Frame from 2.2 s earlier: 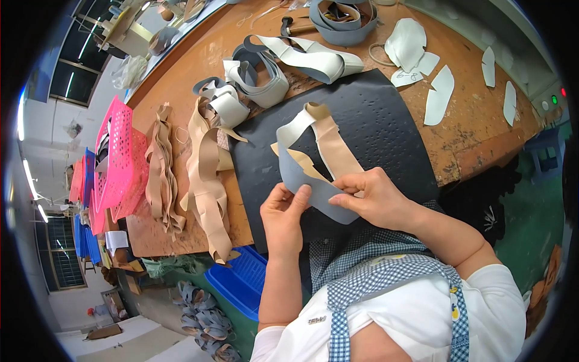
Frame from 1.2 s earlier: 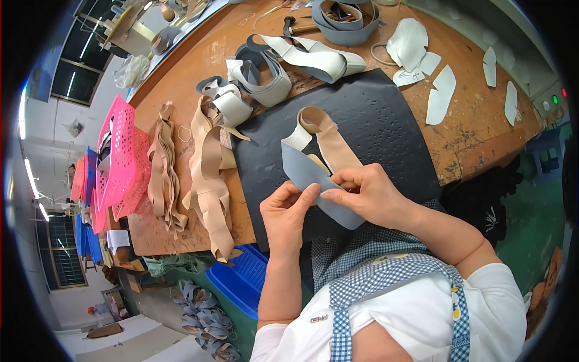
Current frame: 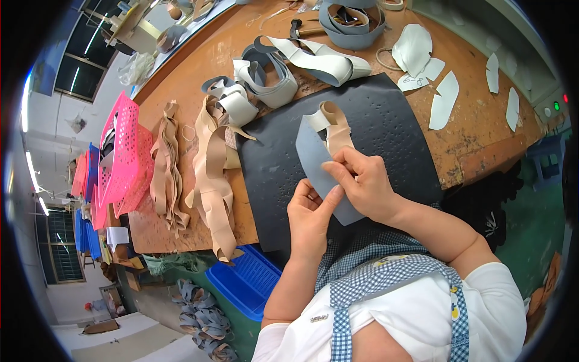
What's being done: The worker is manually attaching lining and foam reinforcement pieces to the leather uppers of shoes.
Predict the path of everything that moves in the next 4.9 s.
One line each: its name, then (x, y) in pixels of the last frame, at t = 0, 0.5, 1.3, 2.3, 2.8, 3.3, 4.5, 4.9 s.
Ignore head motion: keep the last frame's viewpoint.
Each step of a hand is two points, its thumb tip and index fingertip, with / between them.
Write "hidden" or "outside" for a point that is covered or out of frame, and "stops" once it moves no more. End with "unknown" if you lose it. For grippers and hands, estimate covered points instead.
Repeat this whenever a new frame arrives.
grey-blue leather shoe upper with beige lining: (322, 161) (310, 171) (318, 185) (347, 153) (341, 164) (334, 182) (327, 192) (329, 192)
left hand: (342, 189)/(328, 178) (304, 195)/(306, 172) (346, 208)/(350, 178) (355, 195)/(349, 175) (368, 185)/(376, 164) (312, 186)/(310, 184) (343, 215)/(342, 193) (346, 217)/(345, 188)
right hand: (328, 167)/(335, 172) (378, 119)/(370, 117) (362, 147)/(364, 126) (397, 155)/(389, 147) (386, 169)/(385, 162) (357, 191)/(359, 177) (355, 183)/(354, 180) (362, 172)/(364, 169)

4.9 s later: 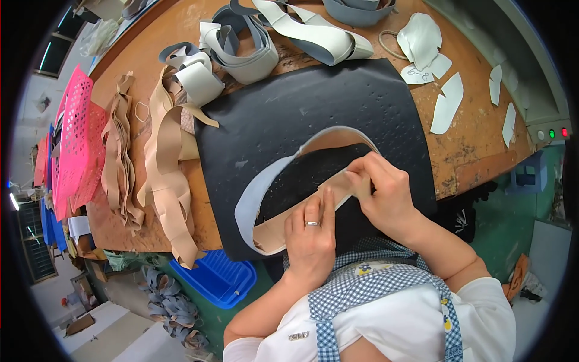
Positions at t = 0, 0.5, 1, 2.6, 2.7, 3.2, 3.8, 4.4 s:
grey-blue leather shoe upper with beige lining: (308, 195) (310, 197) (310, 177) (325, 166) (325, 166) (326, 177) (319, 124) (341, 140)
left hand: (325, 223)/(328, 191) (323, 222)/(328, 191) (338, 214)/(339, 180) (354, 199)/(355, 168) (354, 200)/(356, 170) (361, 189)/(367, 152) (334, 191)/(337, 155) (355, 196)/(365, 180)
right hand: (351, 175)/(354, 173) (357, 171)/(358, 167) (368, 167)/(375, 163) (387, 147)/(394, 152) (385, 147)/(393, 150) (386, 132)/(403, 128) (374, 81)/(370, 68) (379, 193)/(383, 181)

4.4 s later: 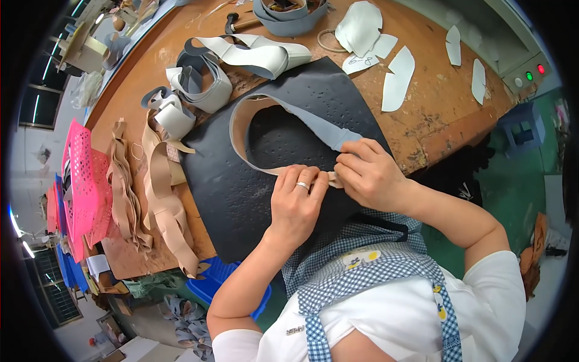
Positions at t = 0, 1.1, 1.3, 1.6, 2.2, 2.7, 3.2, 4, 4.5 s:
grey-blue leather shoe upper with beige lining: (294, 140) (329, 175) (334, 167) (343, 162) (360, 164) (362, 159) (361, 162) (364, 154) (344, 158)
left hand: (319, 187)/(323, 171) (302, 214)/(306, 198) (295, 224)/(294, 204) (322, 197)/(329, 172) (325, 172)/(330, 167) (328, 181)/(340, 179) (328, 169)/(335, 176) (333, 182)/(325, 186) (319, 202)/(313, 204)
right hand: (343, 180)/(342, 168) (377, 155)/(380, 147) (380, 174)/(384, 166) (381, 165)/(382, 163) (371, 194)/(370, 183) (359, 191)/(362, 180) (363, 183)/(364, 181) (357, 198)/(349, 177) (349, 206)/(342, 179)

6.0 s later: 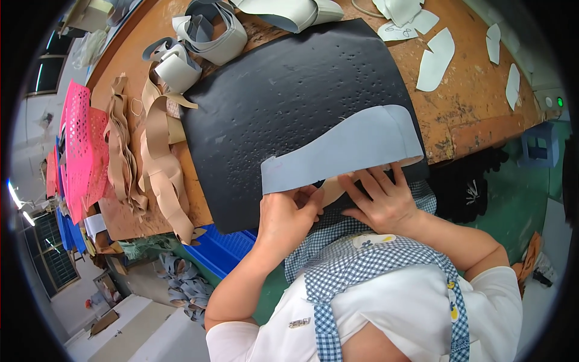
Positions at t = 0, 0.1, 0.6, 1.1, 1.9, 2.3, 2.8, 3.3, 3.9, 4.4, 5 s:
grey-blue leather shoe upper with beige lining: (342, 154) (342, 154) (348, 161) (345, 164) (330, 158) (343, 153) (341, 161) (333, 161) stops
left hand: (318, 194)/(316, 197) (317, 194)/(315, 196) (310, 202)/(306, 200) (311, 199)/(308, 198) (280, 213)/(290, 191) (300, 207)/(304, 196) (305, 217)/(310, 202) (307, 210)/(310, 206) (315, 205)/(309, 204) (310, 218)/(296, 197) (308, 224)/(306, 202)
right hand: (348, 213)/(343, 178) (345, 215)/(339, 180) (342, 217)/(336, 189) (335, 218)/(326, 191) (337, 214)/(322, 192) (338, 206)/(330, 193) (335, 211)/(323, 199) (344, 192)/(341, 181) (342, 213)/(336, 198) (334, 219)/(326, 202) (343, 218)/(328, 207)

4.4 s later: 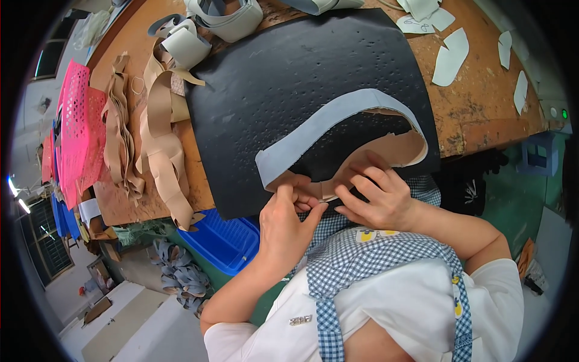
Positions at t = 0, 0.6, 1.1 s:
left hand: (318, 206)/(305, 183) (315, 212)/(315, 189) (308, 214)/(324, 196)
right hand: (342, 208)/(336, 189) (351, 207)/(338, 195) (380, 181)/(370, 166)

